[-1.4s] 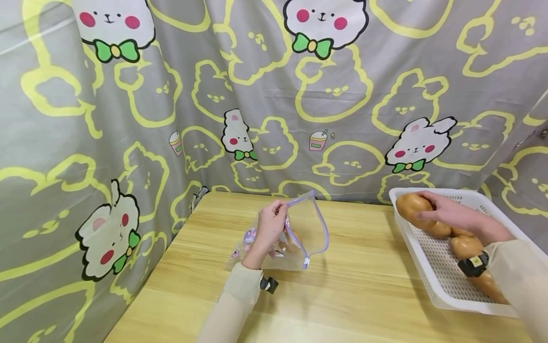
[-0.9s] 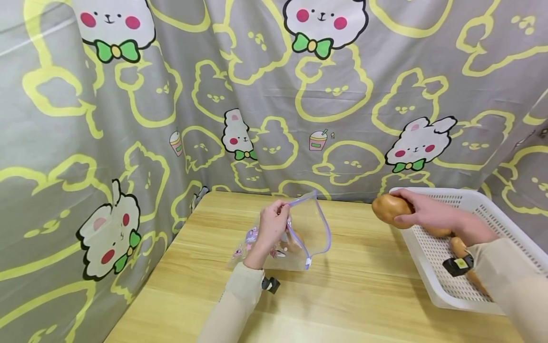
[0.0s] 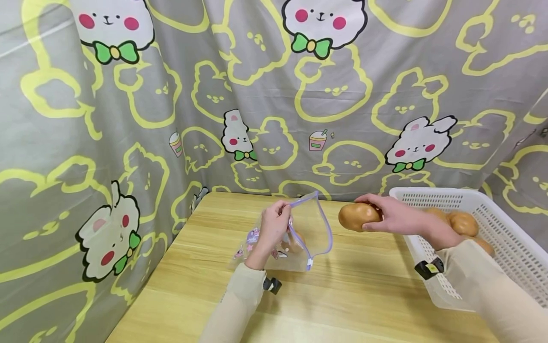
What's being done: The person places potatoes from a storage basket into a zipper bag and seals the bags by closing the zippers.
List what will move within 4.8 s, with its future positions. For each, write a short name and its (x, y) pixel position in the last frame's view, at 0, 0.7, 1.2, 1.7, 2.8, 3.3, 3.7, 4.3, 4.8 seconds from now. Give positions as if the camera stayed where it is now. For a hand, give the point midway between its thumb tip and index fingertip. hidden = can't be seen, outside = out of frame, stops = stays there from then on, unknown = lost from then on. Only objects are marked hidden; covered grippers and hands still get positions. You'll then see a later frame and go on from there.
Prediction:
golden brown potato: (360, 217) (338, 218) (329, 222) (323, 227) (314, 230) (308, 236) (290, 240) hidden hidden
right hand: (360, 217) (339, 217) (330, 220) (322, 226) (314, 230) (316, 231) (319, 228) (331, 225) (379, 222)

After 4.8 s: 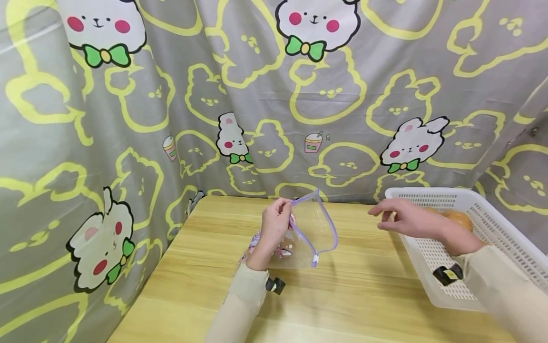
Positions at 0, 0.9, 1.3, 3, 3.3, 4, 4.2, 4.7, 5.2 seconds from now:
long brown potato: (489, 281) (489, 281) (489, 281) (489, 281) (483, 281) (486, 264) (480, 255) (454, 237) (418, 224)
right hand: (375, 223) (455, 240) (470, 257) (478, 272) (479, 276) (484, 259) (480, 251) (448, 233) (415, 225)

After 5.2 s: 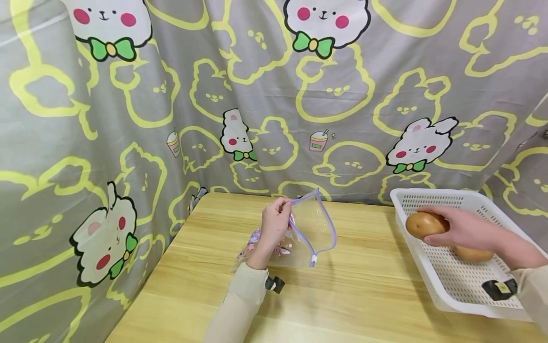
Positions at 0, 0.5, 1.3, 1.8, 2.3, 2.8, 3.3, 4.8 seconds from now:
long brown potato: (428, 227) (400, 223) (363, 219) (344, 218) (333, 222) (323, 224) (316, 225) (286, 244)
right hand: (422, 227) (395, 224) (358, 219) (339, 219) (328, 222) (319, 224) (313, 227) (333, 224)

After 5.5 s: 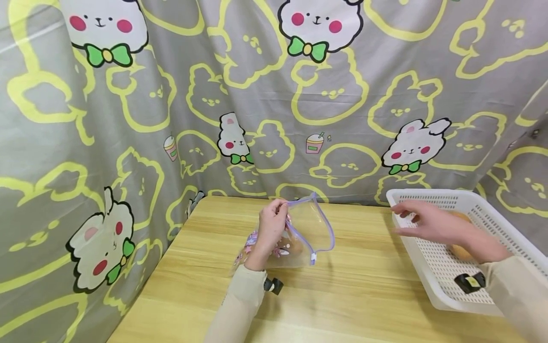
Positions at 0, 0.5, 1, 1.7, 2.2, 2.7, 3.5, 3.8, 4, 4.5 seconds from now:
right hand: (396, 224) (433, 232) (457, 233) (467, 239) (463, 240) (460, 244) (462, 246) (462, 247) (460, 250) (457, 247)

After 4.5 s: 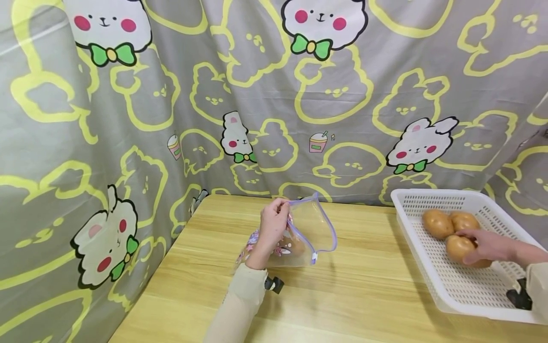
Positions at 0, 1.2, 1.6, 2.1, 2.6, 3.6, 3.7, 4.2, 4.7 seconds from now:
plump golden potato: (467, 251) (436, 232) (422, 232) (403, 231) (383, 226) (342, 226) (339, 227) (322, 226) (309, 227)
right hand: (463, 249) (432, 235) (418, 234) (400, 232) (379, 227) (339, 226) (336, 226) (320, 226) (306, 226)

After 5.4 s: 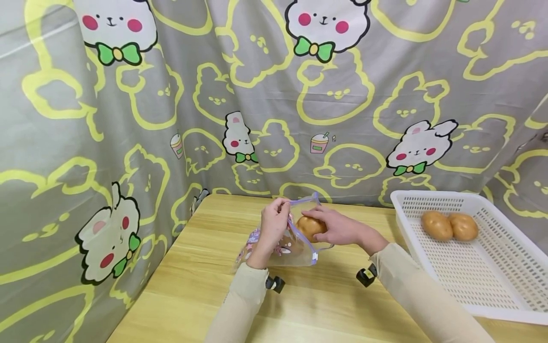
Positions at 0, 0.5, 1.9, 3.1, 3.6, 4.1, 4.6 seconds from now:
plump golden potato: (311, 228) (309, 224) (308, 239) stops
right hand: (307, 225) (306, 225) (320, 226) (419, 210) (433, 216) stops

